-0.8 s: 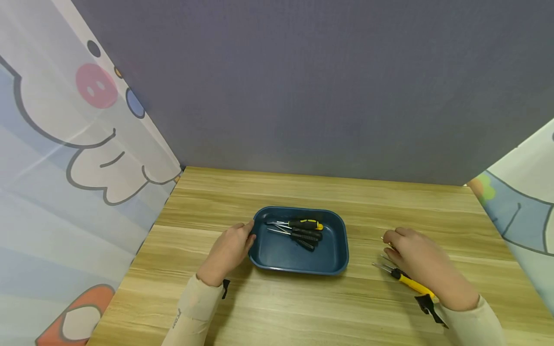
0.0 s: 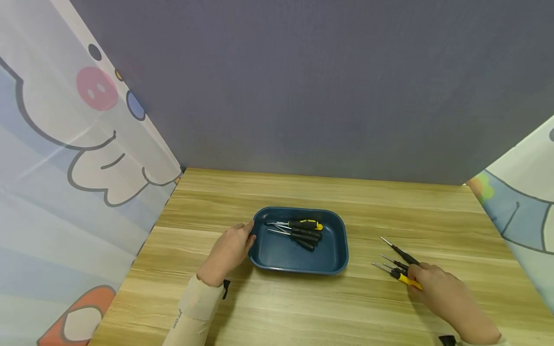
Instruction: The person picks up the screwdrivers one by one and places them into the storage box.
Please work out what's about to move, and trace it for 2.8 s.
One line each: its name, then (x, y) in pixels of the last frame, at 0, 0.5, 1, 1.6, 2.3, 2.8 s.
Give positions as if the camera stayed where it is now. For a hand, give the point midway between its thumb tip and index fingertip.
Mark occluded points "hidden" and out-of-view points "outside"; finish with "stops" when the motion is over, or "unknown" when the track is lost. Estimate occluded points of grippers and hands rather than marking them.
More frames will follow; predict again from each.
yellow-handled screwdriver: (408, 281) (407, 281) (407, 282) (401, 260) (334, 225) (302, 220)
right hand: (415, 296) (415, 295) (415, 294) (407, 269) (339, 232) (306, 224)

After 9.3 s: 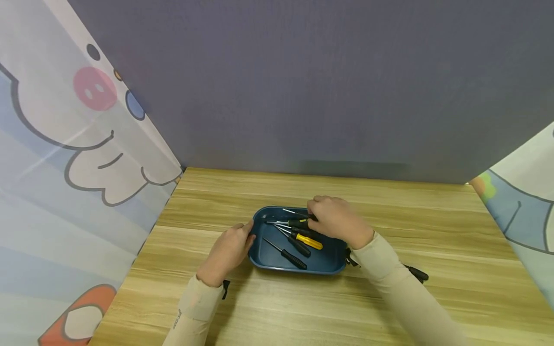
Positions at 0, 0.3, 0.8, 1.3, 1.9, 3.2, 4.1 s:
black screwdriver with thick shaft: (308, 216) (297, 222) (295, 229) (295, 238) stops
right hand: (311, 222) (302, 227) (300, 232) (302, 232) (318, 233) (411, 275) (414, 275)

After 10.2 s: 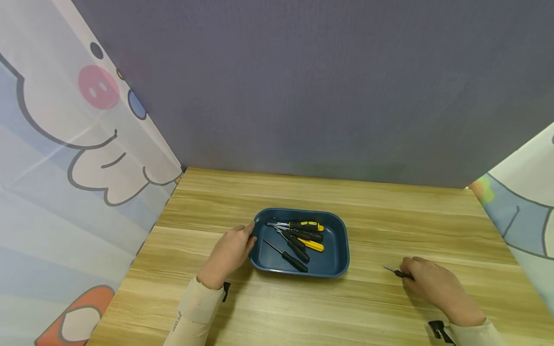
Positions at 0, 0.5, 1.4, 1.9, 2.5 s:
small black screwdriver: (404, 276) (393, 253) (308, 221) (294, 226) (294, 227)
right hand: (409, 287) (399, 263) (311, 228) (297, 232) (297, 232)

